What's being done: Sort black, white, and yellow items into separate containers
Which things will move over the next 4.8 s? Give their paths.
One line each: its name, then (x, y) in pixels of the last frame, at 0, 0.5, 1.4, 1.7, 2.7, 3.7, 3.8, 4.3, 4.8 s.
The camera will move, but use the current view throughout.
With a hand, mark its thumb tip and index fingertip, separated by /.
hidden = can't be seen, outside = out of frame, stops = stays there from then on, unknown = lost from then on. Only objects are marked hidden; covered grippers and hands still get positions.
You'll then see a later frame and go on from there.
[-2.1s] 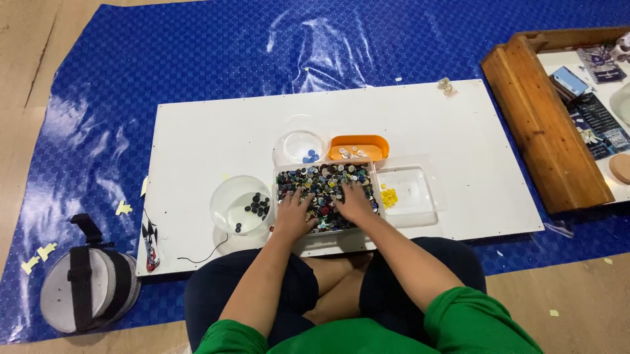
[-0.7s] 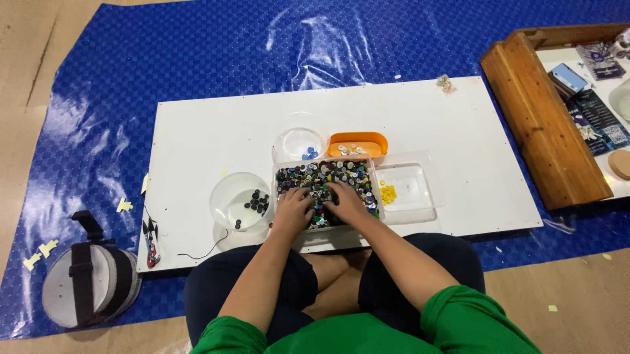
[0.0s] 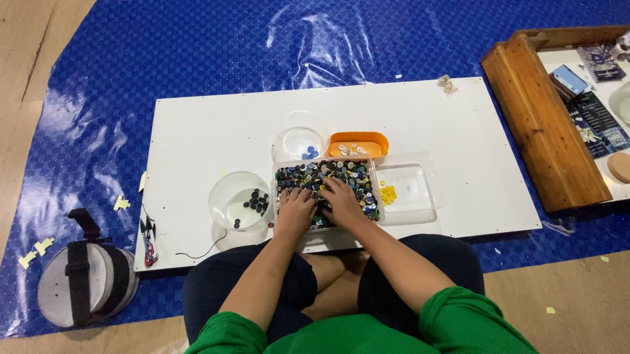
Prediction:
blue button: hidden (327, 185) (319, 155) (316, 156) hidden hidden hidden hidden hidden
left hand: (315, 210)/(312, 204) (315, 208)/(310, 204) (319, 211)/(316, 207) (319, 210)/(315, 208) (327, 221)/(317, 190) (309, 208)/(309, 199) (309, 210)/(310, 200) (308, 210)/(310, 198) (313, 213)/(314, 204)
right hand: (323, 210)/(320, 196) (327, 194)/(325, 195) (324, 155)/(322, 152) (321, 156)/(318, 154) (353, 207)/(357, 194) (341, 196)/(338, 185) (341, 194)/(338, 185) (323, 195)/(331, 182) (340, 194)/(334, 192)

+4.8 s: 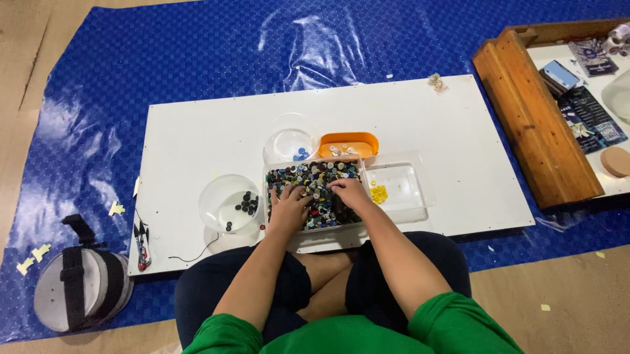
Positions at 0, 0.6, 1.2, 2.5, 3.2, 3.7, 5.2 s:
black button: hidden hidden (300, 196) (252, 191) hidden hidden hidden
left hand: (308, 209)/(308, 200) (308, 208)/(305, 206) (309, 197)/(304, 201) (255, 194)/(253, 195) (309, 218)/(309, 191) (304, 210)/(307, 201) (307, 217)/(304, 194)
right hand: (333, 189)/(327, 188) (335, 190)/(327, 189) (334, 191)/(329, 190) (324, 197)/(326, 191) (320, 211)/(314, 192) (334, 194)/(329, 194) (323, 209)/(315, 199)

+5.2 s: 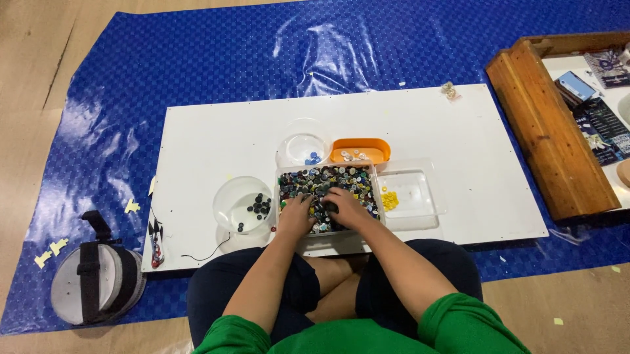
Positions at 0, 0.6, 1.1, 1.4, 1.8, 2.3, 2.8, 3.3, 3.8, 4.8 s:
left hand: (315, 219)/(311, 196) (313, 210)/(317, 204) (321, 224)/(310, 198) (315, 218)/(312, 199) (310, 211)/(312, 203) (311, 207)/(310, 201) (315, 214)/(312, 201) (311, 210)/(310, 208) (319, 211)/(318, 202) (319, 216)/(323, 212)
right hand: (330, 211)/(323, 201) (342, 193)/(335, 189) (338, 222)/(341, 196) (337, 214)/(334, 194) (339, 199)/(338, 192) (356, 197)/(352, 185) (332, 204)/(335, 187) (330, 211)/(325, 199) (342, 200)/(332, 190) (350, 193)/(347, 187)

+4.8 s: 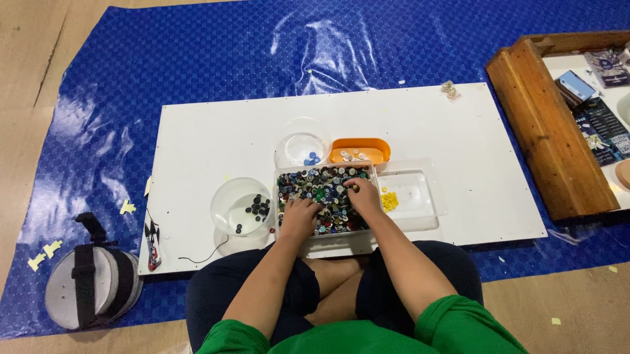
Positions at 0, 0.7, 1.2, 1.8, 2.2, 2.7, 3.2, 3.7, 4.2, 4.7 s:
black button: hidden hidden (319, 204) (277, 184) (259, 207) (265, 207) hidden hidden hidden hidden
left hand: (315, 214)/(320, 210) (319, 209)/(318, 198) (323, 208)/(320, 200) (280, 187)/(276, 186) (262, 217)/(255, 215) (266, 207)/(259, 215) (306, 215)/(300, 206) (327, 233)/(312, 216) (312, 226)/(313, 216) (312, 225)/(314, 210)
right hand: (347, 190)/(343, 185) (335, 194)/(332, 192) (330, 196)/(329, 190) (317, 204)/(320, 192) (314, 226)/(317, 188) (317, 225)/(310, 213) (342, 198)/(337, 191) (340, 210)/(348, 194) (343, 204)/(338, 192) (330, 208)/(329, 203)

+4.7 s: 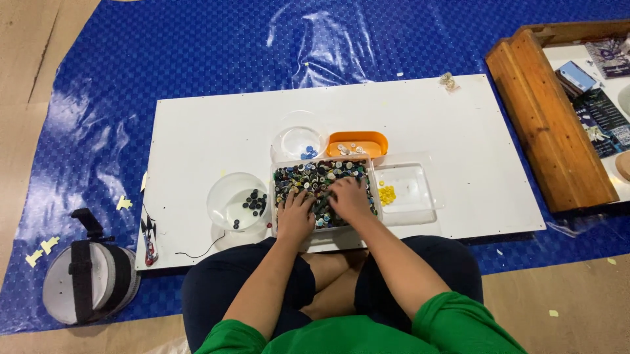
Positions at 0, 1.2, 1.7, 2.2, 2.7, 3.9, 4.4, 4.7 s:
right hand: (330, 197)/(329, 192) (334, 194)/(332, 194) (337, 190)/(337, 191) (334, 195)/(332, 195) (332, 197)/(335, 196) (394, 197)/(392, 196) (389, 197)/(392, 201) (382, 195)/(395, 198)

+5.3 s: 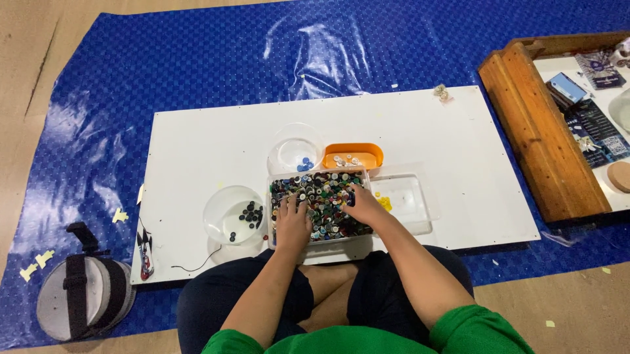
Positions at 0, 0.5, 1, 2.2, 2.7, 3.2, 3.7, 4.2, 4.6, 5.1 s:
white button: hidden hidden hidden hidden (323, 201) (324, 197) (328, 193) (349, 171) (352, 157) hidden
left hand: (306, 217)/(304, 203) (313, 220)/(305, 199) (306, 218)/(306, 209) (317, 222)/(311, 201) (316, 221)/(314, 207) stops
right hand: (342, 207)/(352, 188) (318, 211)/(320, 186) (317, 217)/(315, 207) (323, 214)/(312, 207) (327, 204)/(322, 200) (329, 197)/(326, 195) (331, 196)/(329, 194) (349, 177)/(349, 172) (358, 167)/(353, 156) (350, 177)/(350, 160)

